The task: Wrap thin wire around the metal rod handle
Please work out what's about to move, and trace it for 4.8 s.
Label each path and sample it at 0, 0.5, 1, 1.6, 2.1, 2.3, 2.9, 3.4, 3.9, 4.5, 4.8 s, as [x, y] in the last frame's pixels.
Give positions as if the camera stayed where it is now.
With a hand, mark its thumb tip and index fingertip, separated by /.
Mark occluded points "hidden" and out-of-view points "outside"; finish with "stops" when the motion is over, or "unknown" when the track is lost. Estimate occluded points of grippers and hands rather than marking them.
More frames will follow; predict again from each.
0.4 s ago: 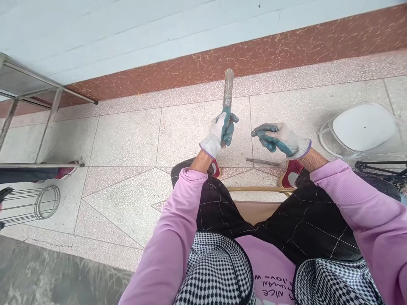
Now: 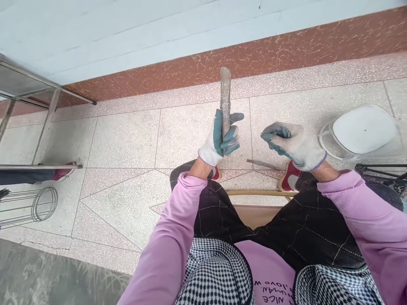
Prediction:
rusty metal rod with wire wrapping: [225, 110] [232, 97] [235, 93] [237, 91] [235, 91] [236, 91] [240, 104] [278, 143] [281, 157] [278, 166] [277, 172]
left hand: [218, 104]/[239, 120] [226, 100]/[243, 126] [231, 103]/[243, 132] [218, 106]/[236, 142] [221, 105]/[235, 140] [224, 107]/[235, 141] [257, 132]/[252, 137] [265, 151]/[262, 147] [260, 151]/[267, 144] unknown
right hand: [264, 137]/[263, 138] [265, 144]/[259, 140] [265, 149]/[258, 134] [266, 152]/[271, 147] [269, 151]/[269, 145] [271, 151]/[268, 146] [269, 149]/[265, 149] unknown

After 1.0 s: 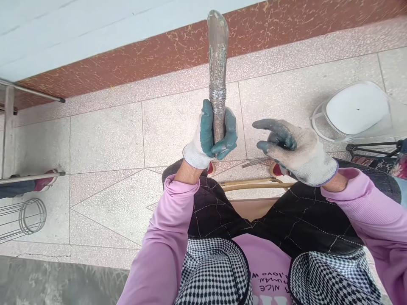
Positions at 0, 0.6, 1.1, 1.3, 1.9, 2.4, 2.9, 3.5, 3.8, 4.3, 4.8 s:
rusty metal rod with wire wrapping: [218, 80] [218, 78] [216, 79] [217, 79] [225, 95] [271, 139] [275, 151] [273, 162] [271, 168] [272, 169] [243, 121]
left hand: [214, 94]/[232, 126] [196, 100]/[224, 140] [199, 100]/[222, 139] [204, 101]/[223, 140] [247, 128]/[242, 133] [257, 148]/[254, 144] [252, 147]/[259, 137] unknown
right hand: [258, 145]/[249, 128] [258, 149]/[263, 142] [262, 147]/[262, 140] [264, 147]/[261, 142] [262, 146]/[257, 145] unknown

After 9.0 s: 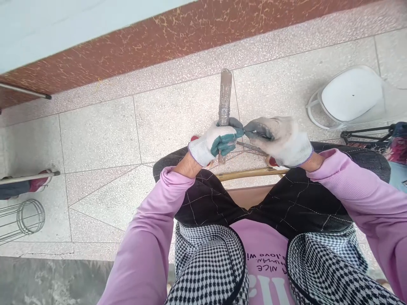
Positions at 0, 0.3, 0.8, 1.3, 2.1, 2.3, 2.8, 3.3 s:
rusty metal rod with wire wrapping: [224, 113] [216, 110] [224, 123] [236, 127] [227, 122] [239, 131] [240, 113] [233, 118]
left hand: [242, 128]/[233, 133] [227, 98]/[229, 111] [223, 110]/[220, 114] [221, 98]/[228, 114] [231, 120]/[227, 115] [235, 119]/[231, 116] [225, 103]/[221, 103] [232, 111]/[228, 108]
right hand: [248, 136]/[245, 136] [254, 126]/[249, 126] [259, 119]/[256, 118] [254, 107]/[251, 108] [243, 125]/[243, 128] [248, 121]/[248, 121] [231, 119]/[234, 126] [249, 116]/[247, 119]

